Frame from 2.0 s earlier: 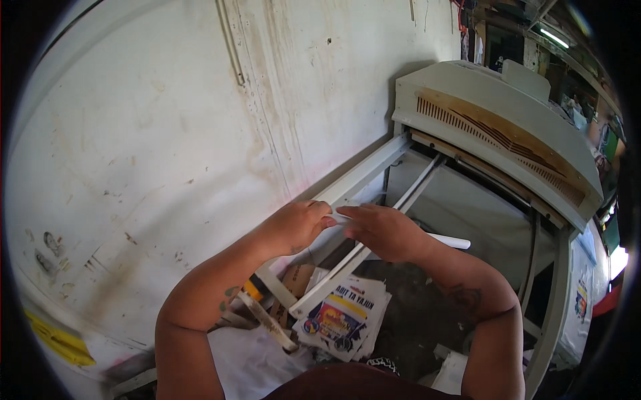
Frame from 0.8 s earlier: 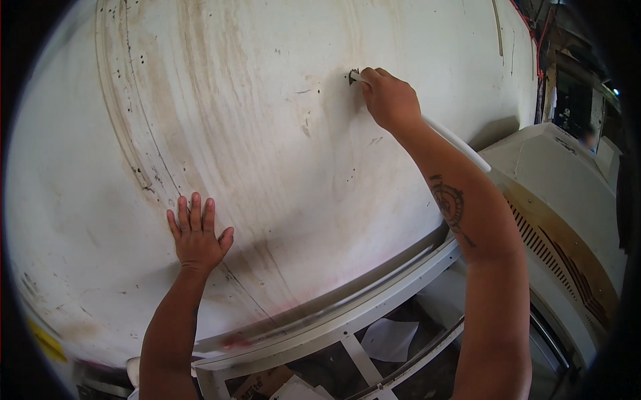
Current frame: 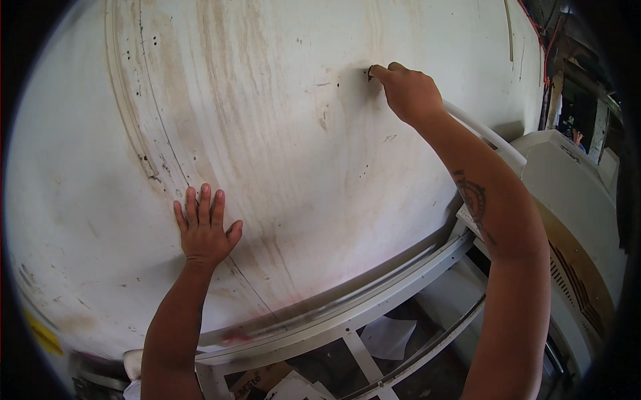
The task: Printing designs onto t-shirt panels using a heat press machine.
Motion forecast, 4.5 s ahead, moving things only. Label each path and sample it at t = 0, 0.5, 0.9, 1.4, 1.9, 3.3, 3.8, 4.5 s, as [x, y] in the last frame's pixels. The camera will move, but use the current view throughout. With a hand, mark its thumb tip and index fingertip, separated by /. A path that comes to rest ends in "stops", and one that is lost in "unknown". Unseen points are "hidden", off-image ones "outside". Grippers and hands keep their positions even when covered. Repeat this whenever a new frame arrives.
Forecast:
thin white tube: [459, 114] [463, 113] [461, 116] [456, 121] [457, 107] hidden [463, 106] [470, 101]
right hand: [397, 84]/[379, 74] [387, 74]/[383, 72] [388, 78]/[382, 73] [379, 83]/[379, 80] [386, 76]/[383, 75] [381, 69]/[381, 65] [384, 79]/[393, 79] [394, 79]/[396, 79]

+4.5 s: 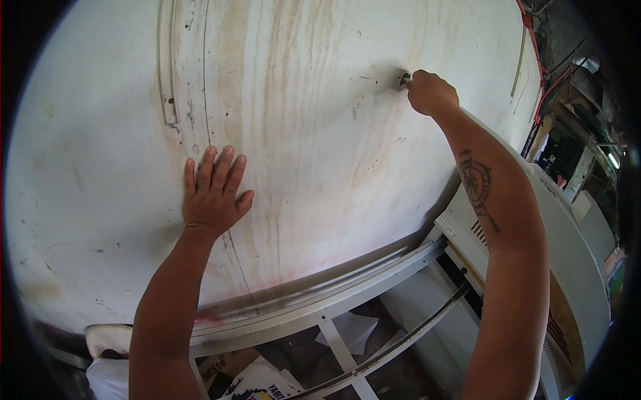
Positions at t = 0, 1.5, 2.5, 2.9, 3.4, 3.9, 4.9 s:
thin white tube: [481, 125] [433, 99] hidden hidden [471, 100] stops
left hand: [246, 190]/[242, 155] [247, 191]/[243, 155] [154, 396]/[154, 393] [173, 373]/[178, 375] [189, 357]/[192, 360] [183, 358]/[186, 360] [195, 360]/[190, 356]
right hand: [421, 90]/[420, 90] [411, 80]/[414, 94] outside unknown

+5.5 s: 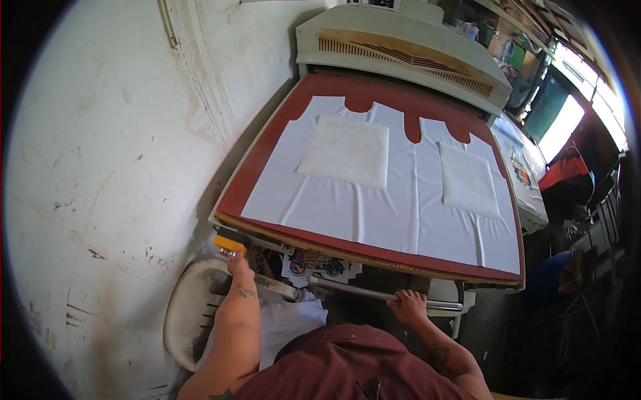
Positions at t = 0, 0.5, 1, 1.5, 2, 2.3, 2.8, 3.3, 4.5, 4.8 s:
red padded heat press tray: [386, 175] [402, 174] [386, 178] stops
white transfer paper sheet: [347, 151] [347, 151] [347, 151] [347, 151] [347, 151] [347, 150] [376, 155] [470, 181] [467, 228] [486, 332]
white transfer paper sheet: [469, 180] [469, 180] [469, 180] [469, 180] [469, 180] [469, 180] [469, 180] [469, 180] [487, 231] [489, 331]
left hand: [240, 247]/[233, 254] [236, 248]/[234, 254] [236, 248]/[235, 253] [236, 249]/[235, 253] [481, 373]/[489, 364] [496, 346]/[493, 353] [418, 328]/[430, 334] [426, 203]/[417, 195] [437, 238]/[433, 238] [364, 256]/[362, 255]
right hand: [389, 302]/[399, 295] [388, 304]/[397, 296] [388, 305]/[398, 297] [387, 305]/[396, 296] [379, 199]/[386, 204] [377, 185]/[388, 185] [420, 181]/[419, 182] [494, 213]/[493, 213] [476, 259]/[471, 258] [480, 390]/[480, 384]

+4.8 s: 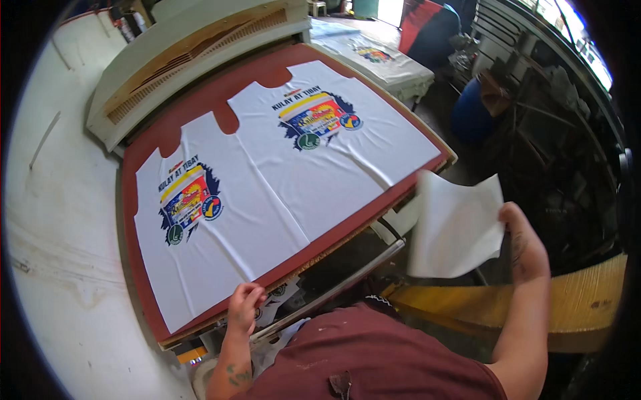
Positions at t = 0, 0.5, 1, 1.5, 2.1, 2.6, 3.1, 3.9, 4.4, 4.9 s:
white transfer paper sheet: [457, 225] [446, 211] [411, 215] hidden hidden hidden hidden hidden hidden hidden
white transfer paper sheet: [457, 228] [441, 217] [406, 219] hidden hidden hidden hidden hidden hidden hidden
white t-shirt panel: [200, 215] [200, 215] [200, 215] [200, 215] [198, 210] [188, 217] [252, 77] [288, 10] [323, 127] [322, 136]
left hand: [264, 284]/[263, 284] [276, 264]/[273, 263] [285, 258]/[275, 255] [239, 288]/[235, 291] [169, 313]/[166, 317] [120, 319]/[120, 319] unknown
right hand: [500, 269]/[494, 263] [453, 213]/[450, 209] [404, 219]/[406, 223] [425, 227]/[425, 228] [308, 233]/[316, 224] [313, 195]/[314, 179] [568, 47]/[560, 28] [491, 11]/[474, 6] [426, 139]/[425, 137] [428, 155]/[428, 149]

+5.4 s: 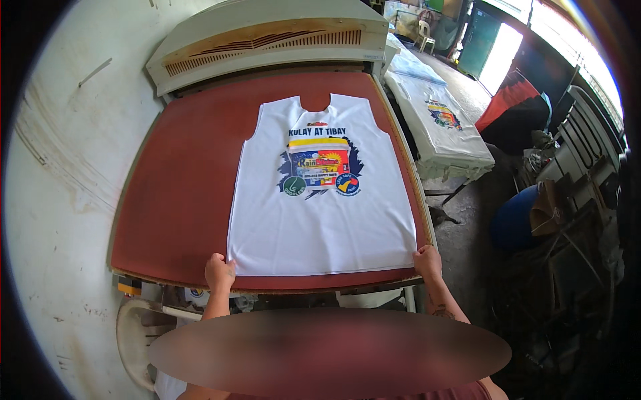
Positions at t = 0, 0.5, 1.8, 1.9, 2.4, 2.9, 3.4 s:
white t-shirt panel: [320, 192] [341, 189] [516, 161] [504, 150] [466, 66] [463, 104] [449, 126]
white t-shirt panel: [320, 196] [333, 192] [514, 164] [503, 152] [466, 68] [457, 107] [444, 131]
left hand: [232, 261]/[226, 264] [223, 253]/[223, 255] [489, 94]/[487, 87] [481, 78]/[477, 72] [453, 14]/[450, 13] [441, 106]/[439, 107] [426, 155]/[422, 154]
right hand: [415, 254]/[419, 256] [433, 240]/[435, 234] [587, 160]/[583, 149] [573, 134]/[569, 127] [539, 76]/[536, 70] [501, 128]/[500, 128] [485, 160]/[484, 159]

